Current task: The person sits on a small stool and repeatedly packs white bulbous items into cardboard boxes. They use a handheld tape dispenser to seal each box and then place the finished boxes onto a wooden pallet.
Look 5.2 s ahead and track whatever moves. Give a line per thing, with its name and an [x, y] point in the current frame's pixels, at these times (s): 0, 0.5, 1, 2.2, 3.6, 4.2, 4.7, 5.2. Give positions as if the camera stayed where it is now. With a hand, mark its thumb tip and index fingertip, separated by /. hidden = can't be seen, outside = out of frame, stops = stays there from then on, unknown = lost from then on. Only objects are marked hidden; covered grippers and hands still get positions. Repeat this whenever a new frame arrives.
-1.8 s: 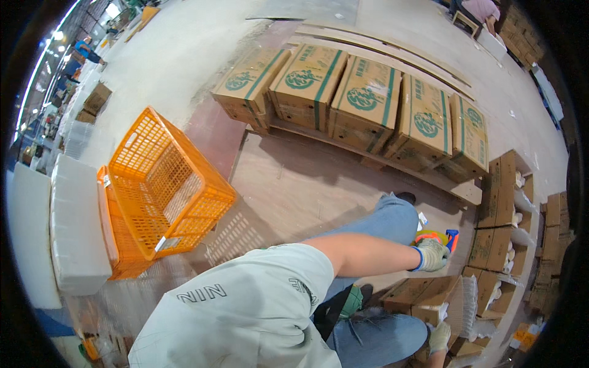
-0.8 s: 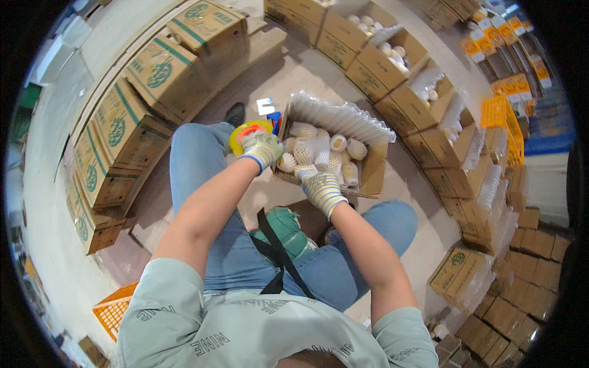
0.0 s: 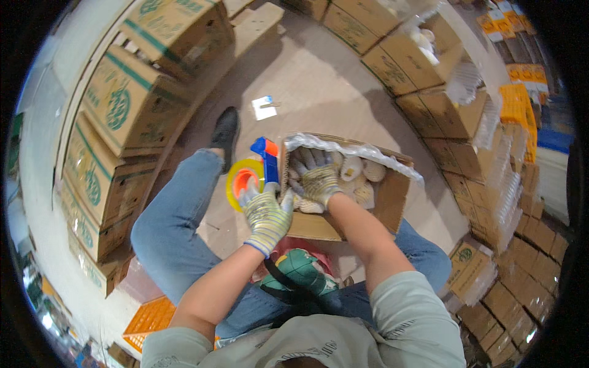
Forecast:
blue and orange tape dispenser with yellow roll: [254, 175] [258, 170] [255, 166] [257, 159] [326, 111] [335, 120] [354, 117] [319, 169]
clear air-column cushioning sheet: [354, 151] [354, 151] [354, 151] [340, 173] hidden hidden hidden hidden
left hand: [290, 195]/[275, 189] [292, 191]/[279, 184] [288, 185]/[276, 181] [312, 178]/[294, 171] [332, 148]/[329, 135] [352, 159]/[338, 146] [342, 145]/[358, 141] [319, 193]/[306, 175]
right hand: [292, 182]/[294, 155] [352, 162]/[375, 157] [343, 165]/[364, 156] [326, 196]/[369, 180] [324, 177]/[333, 155] [349, 189]/[367, 176] [352, 176]/[367, 162] [375, 177]/[392, 169]

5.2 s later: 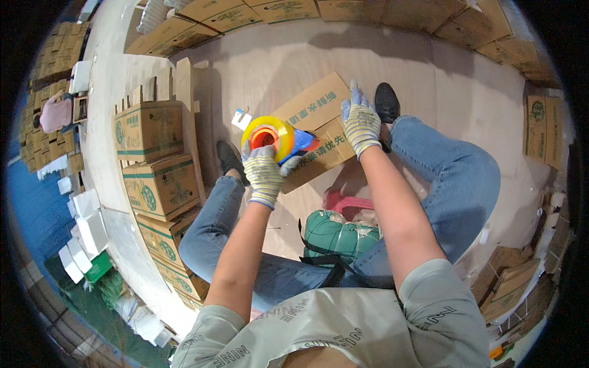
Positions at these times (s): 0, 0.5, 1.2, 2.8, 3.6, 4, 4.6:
blue and orange tape dispenser with yellow roll: [279, 140] [275, 150] [295, 148] [246, 180] [246, 183] [234, 140] [281, 198]
cardboard fruit box with green print: [311, 132] [303, 134] [304, 129] [331, 130] [315, 138] [311, 139] [308, 140]
left hand: [296, 157]/[274, 152] [260, 142]/[262, 154] [286, 150]/[274, 149] [245, 176]/[234, 189] [270, 163]/[266, 163] [248, 126]/[236, 135] [282, 188]/[266, 194]
right hand: [344, 102]/[354, 82] [349, 100]/[357, 89] [314, 91]/[322, 95] [299, 105]/[305, 84] [293, 99]/[305, 81] [352, 68]/[356, 67] [301, 110]/[325, 83]

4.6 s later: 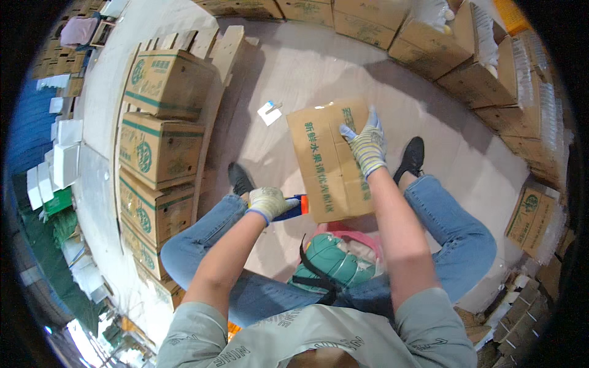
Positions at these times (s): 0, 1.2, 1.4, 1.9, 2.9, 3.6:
blue and orange tape dispenser with yellow roll: [289, 208] [243, 185] [279, 175] [281, 195] [250, 187] [241, 169]
cardboard fruit box with green print: [336, 161] [341, 161] [334, 168] [339, 184] [199, 30] [198, 29]
left hand: [294, 199]/[273, 198] [250, 182]/[229, 189] [282, 169]/[267, 173] [301, 200]/[296, 198] [257, 199]/[262, 190] [255, 188]/[257, 180]
right hand: [345, 131]/[377, 115] [414, 111]/[421, 123] [374, 125]/[380, 131] [377, 158]/[364, 163] [228, 28]/[245, 4] [215, 15]/outside

